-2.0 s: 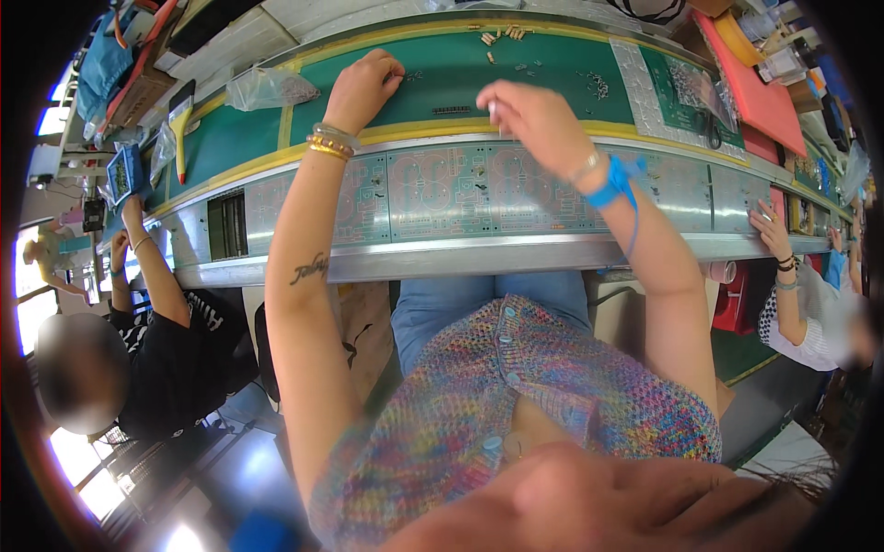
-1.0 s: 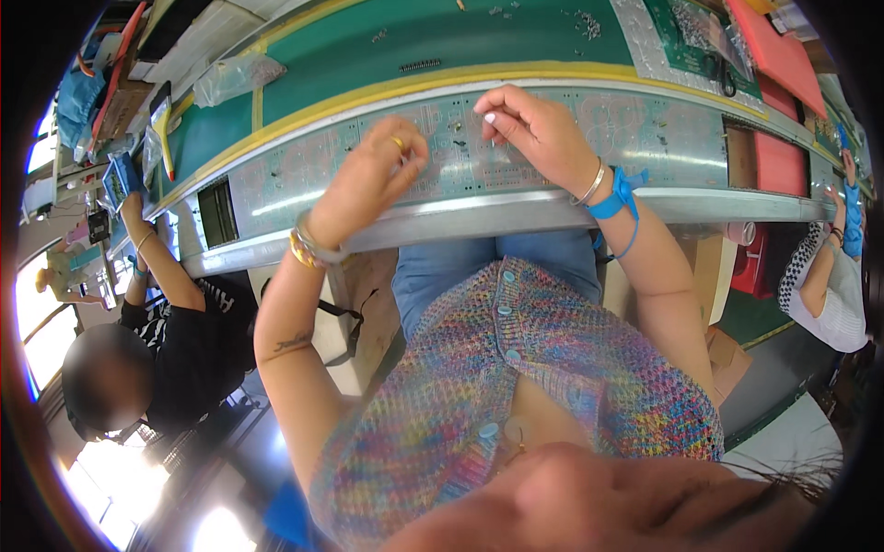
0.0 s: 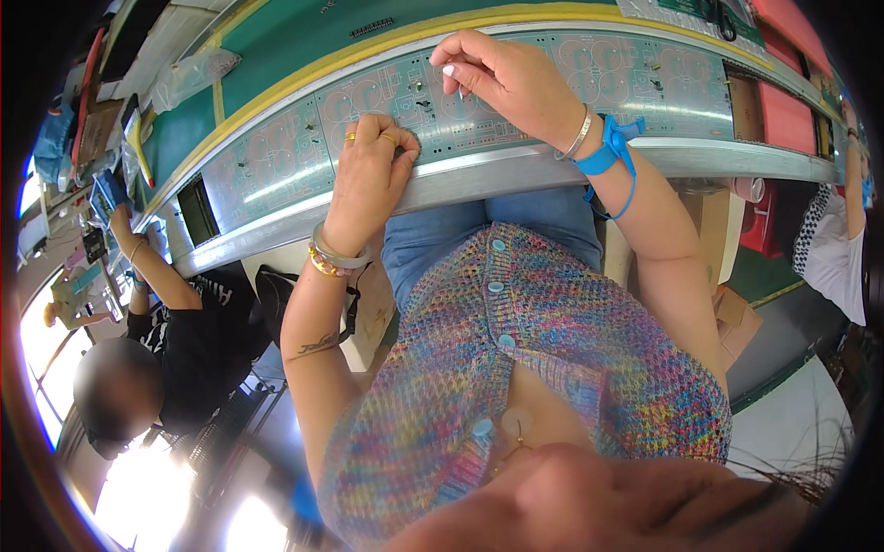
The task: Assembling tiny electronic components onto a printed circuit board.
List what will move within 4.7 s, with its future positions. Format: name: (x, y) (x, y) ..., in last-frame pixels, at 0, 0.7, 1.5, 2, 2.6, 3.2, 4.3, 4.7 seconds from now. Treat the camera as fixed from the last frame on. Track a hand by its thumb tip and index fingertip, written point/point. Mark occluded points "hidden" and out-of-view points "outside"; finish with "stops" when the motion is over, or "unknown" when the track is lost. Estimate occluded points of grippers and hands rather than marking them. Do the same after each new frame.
green printed circuit board: (265, 167) (265, 167) (265, 167) (275, 158) (281, 161) (290, 153) (346, 125) (346, 125)
small tan resistor: (441, 66) (438, 72) (442, 84) (410, 145) (421, 145) (442, 147) hidden hidden
left hand: (412, 155)/(411, 146) (416, 158)/(414, 149) (398, 166)/(402, 151) (261, 206)/(236, 204) (269, 202)/(243, 199) (279, 202)/(251, 196) (331, 9)/(330, 6) (318, 17)/(316, 14)
right hand: (452, 71)/(440, 61) (450, 75)/(436, 67) (451, 86)/(435, 76) (418, 147)/(419, 141) (430, 145)/(432, 137) (441, 80)/(437, 71) (487, 68)/(471, 56) (483, 68)/(466, 56)

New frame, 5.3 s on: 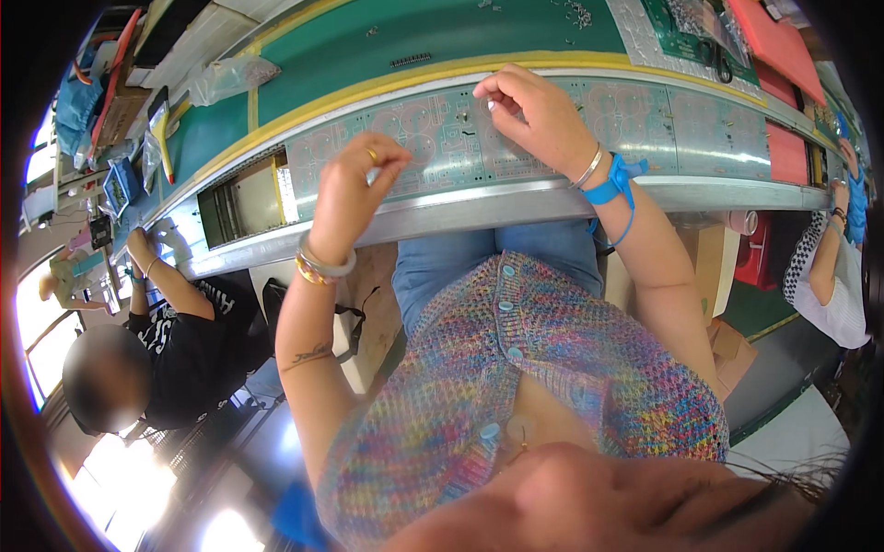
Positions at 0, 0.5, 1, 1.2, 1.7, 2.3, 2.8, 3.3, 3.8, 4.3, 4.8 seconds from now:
green printed circuit board: (384, 148) (384, 148) (384, 148) (384, 148) (373, 154) (378, 152) (412, 149) stops
small tan resistor: (482, 99) (489, 97) (497, 95) (497, 94) (454, 160) (437, 183) (484, 183) stops
small tan resistor: hidden hidden hidden hidden hidden hidden hidden hidden (450, 66) (447, 113) (448, 113)
left hand: (400, 162)/(405, 150) (444, 189)/(449, 179) (445, 187)/(448, 182) (448, 187)/(456, 179) (346, 193)/(341, 172) (347, 210)/(329, 187) (378, 216)/(357, 187) (356, 81)/(353, 75) (371, 34)/(370, 31) (372, 152)/(375, 146) (395, 200)/(396, 191)
right hand: (499, 108)/(485, 94) (493, 105)/(480, 92) (489, 106)/(478, 91) (489, 105)/(478, 89) (460, 167)/(453, 158) (456, 184)/(451, 180) (492, 16)/(487, 10) outside (466, 66)/(455, 59) (466, 117)/(452, 107) (462, 116)/(451, 106)

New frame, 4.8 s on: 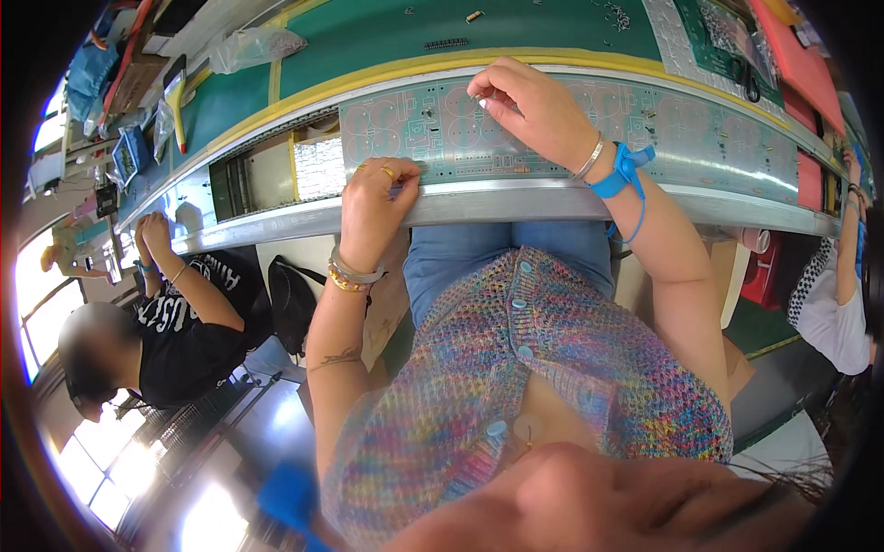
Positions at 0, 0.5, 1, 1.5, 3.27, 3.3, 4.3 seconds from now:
small tan resistor: (477, 98) (478, 98) (466, 116) (411, 164) (410, 172) (409, 172) (420, 141)
left hand: (414, 182)/(416, 174) (416, 180)/(421, 173) (417, 182)/(429, 171) (387, 184)/(384, 151) (389, 187)/(380, 151) (389, 188)/(380, 151) (416, 182)/(419, 174)
right hand: (491, 103)/(481, 92) (489, 104)/(480, 93) (482, 120)/(472, 109) (423, 169)/(422, 160) (421, 177)/(418, 172) (421, 177)/(417, 172) (428, 141)/(422, 139)

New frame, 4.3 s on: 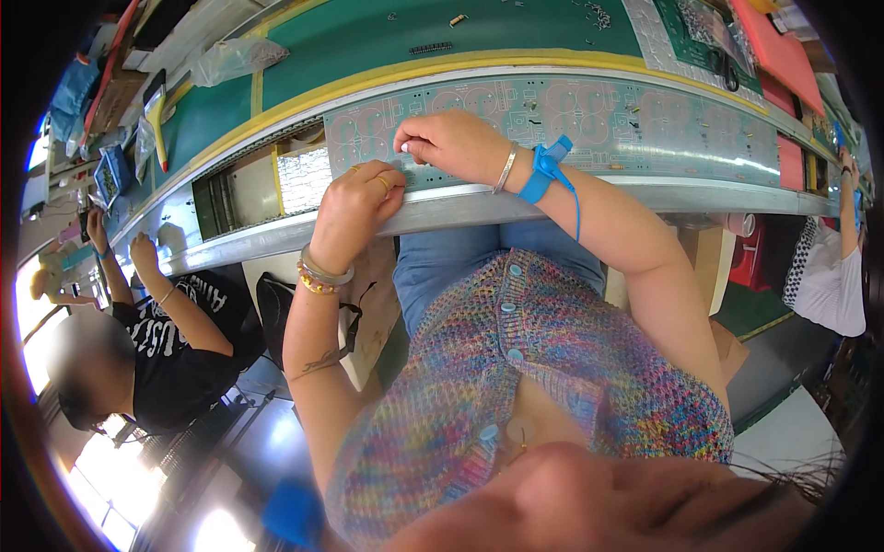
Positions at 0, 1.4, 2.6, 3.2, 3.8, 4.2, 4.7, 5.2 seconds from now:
small tan resistor: (401, 150) (400, 170) (393, 186) (393, 186) (393, 186) (393, 186) hidden hidden
tiny black diode: hidden hidden hidden (471, 49) (531, 122) stops
tiny black diode: hidden hidden hidden (412, 53) (397, 76) (400, 138) (416, 140) (418, 140)
left hand: (399, 191)/(401, 183) (390, 188)/(394, 176) (392, 75)/(387, 68) (411, 56)/(409, 48) (392, 82)/(390, 73) (396, 145)/(395, 133) (411, 145)/(411, 137) (409, 152)/(415, 140)
right hand: (409, 150)/(402, 148) (405, 166)/(408, 160) (469, 48)/(468, 43) (487, 56)/(490, 49) (546, 132)/(547, 122) (545, 134)/(544, 124) (545, 134)/(542, 124) (588, 107)/(588, 98)

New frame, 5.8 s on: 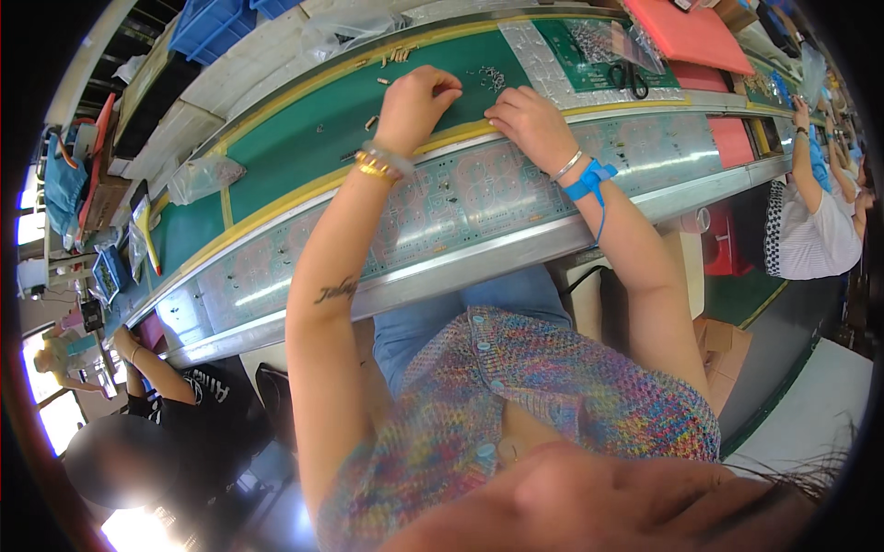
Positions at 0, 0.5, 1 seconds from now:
left hand: (458, 97)/(455, 90) (469, 80)/(466, 72) (347, 249)/(348, 240)
right hand: (498, 125)/(493, 115) (488, 129)/(488, 124) (475, 139)/(472, 133)

